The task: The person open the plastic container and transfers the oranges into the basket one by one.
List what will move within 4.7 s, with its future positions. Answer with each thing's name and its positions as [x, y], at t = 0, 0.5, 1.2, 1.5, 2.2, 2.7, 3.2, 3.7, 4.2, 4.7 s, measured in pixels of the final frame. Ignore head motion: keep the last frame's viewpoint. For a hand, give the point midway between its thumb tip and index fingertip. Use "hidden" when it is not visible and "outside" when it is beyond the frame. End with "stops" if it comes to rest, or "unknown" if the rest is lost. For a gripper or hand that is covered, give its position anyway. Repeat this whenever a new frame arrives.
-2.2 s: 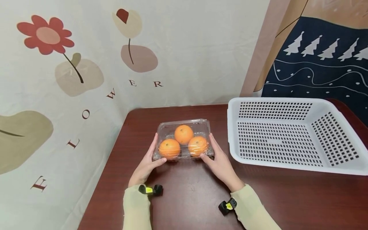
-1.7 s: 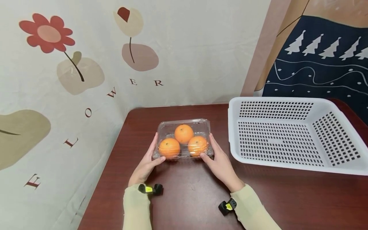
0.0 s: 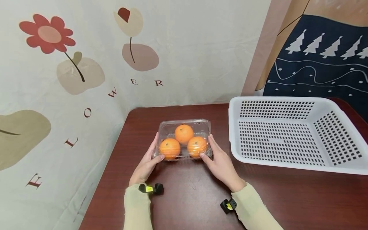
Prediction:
clear plastic clamshell container: [184, 139] [184, 139] [184, 139] [184, 139] [184, 139] [184, 140] [183, 141] [184, 143] [183, 148] [182, 150]

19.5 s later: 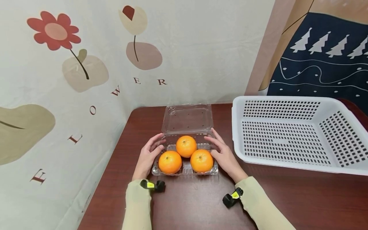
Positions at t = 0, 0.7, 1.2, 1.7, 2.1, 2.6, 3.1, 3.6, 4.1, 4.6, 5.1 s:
right hand: [203, 144] [203, 144] [203, 145] [203, 145] [203, 145] [202, 143] [202, 143] [198, 145] [192, 153] [190, 154] [187, 161]

